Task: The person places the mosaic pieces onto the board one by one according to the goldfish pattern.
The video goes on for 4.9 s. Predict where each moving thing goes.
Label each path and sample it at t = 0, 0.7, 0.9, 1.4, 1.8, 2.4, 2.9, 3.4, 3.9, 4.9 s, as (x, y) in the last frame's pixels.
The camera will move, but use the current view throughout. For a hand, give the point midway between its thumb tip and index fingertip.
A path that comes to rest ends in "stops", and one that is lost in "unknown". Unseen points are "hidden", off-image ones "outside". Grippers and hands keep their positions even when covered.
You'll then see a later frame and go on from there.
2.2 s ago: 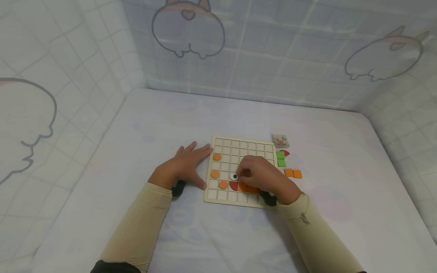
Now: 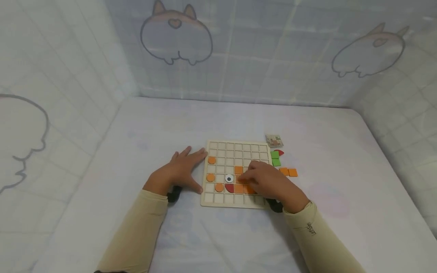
orange square tile: (284, 171) (284, 172) (283, 171) (254, 171) (248, 171) stops
orange square tile: (293, 172) (293, 172) (293, 172) (293, 172) (293, 172) (293, 172) (293, 172) (294, 173) (276, 170) (229, 171)
right hand: (237, 181) (279, 174) (279, 174) (250, 174) (240, 175) (237, 179) (247, 172) (286, 175) (267, 174) (222, 174)

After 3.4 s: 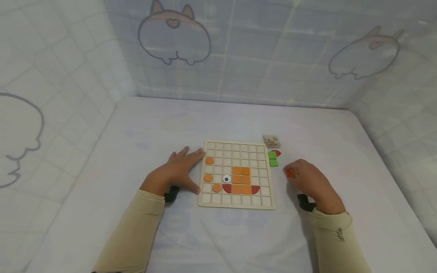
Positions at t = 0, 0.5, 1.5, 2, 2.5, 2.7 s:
orange square tile: (290, 173) (272, 171) (225, 171) stops
right hand: (282, 175) (263, 175) (219, 174) (243, 162) (270, 152) (270, 154)

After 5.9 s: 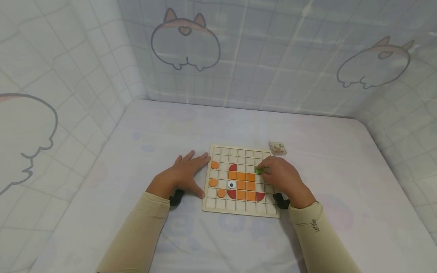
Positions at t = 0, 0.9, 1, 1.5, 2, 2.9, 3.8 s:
green square tile: hidden (280, 171) (280, 171) (280, 169) (268, 170) stops

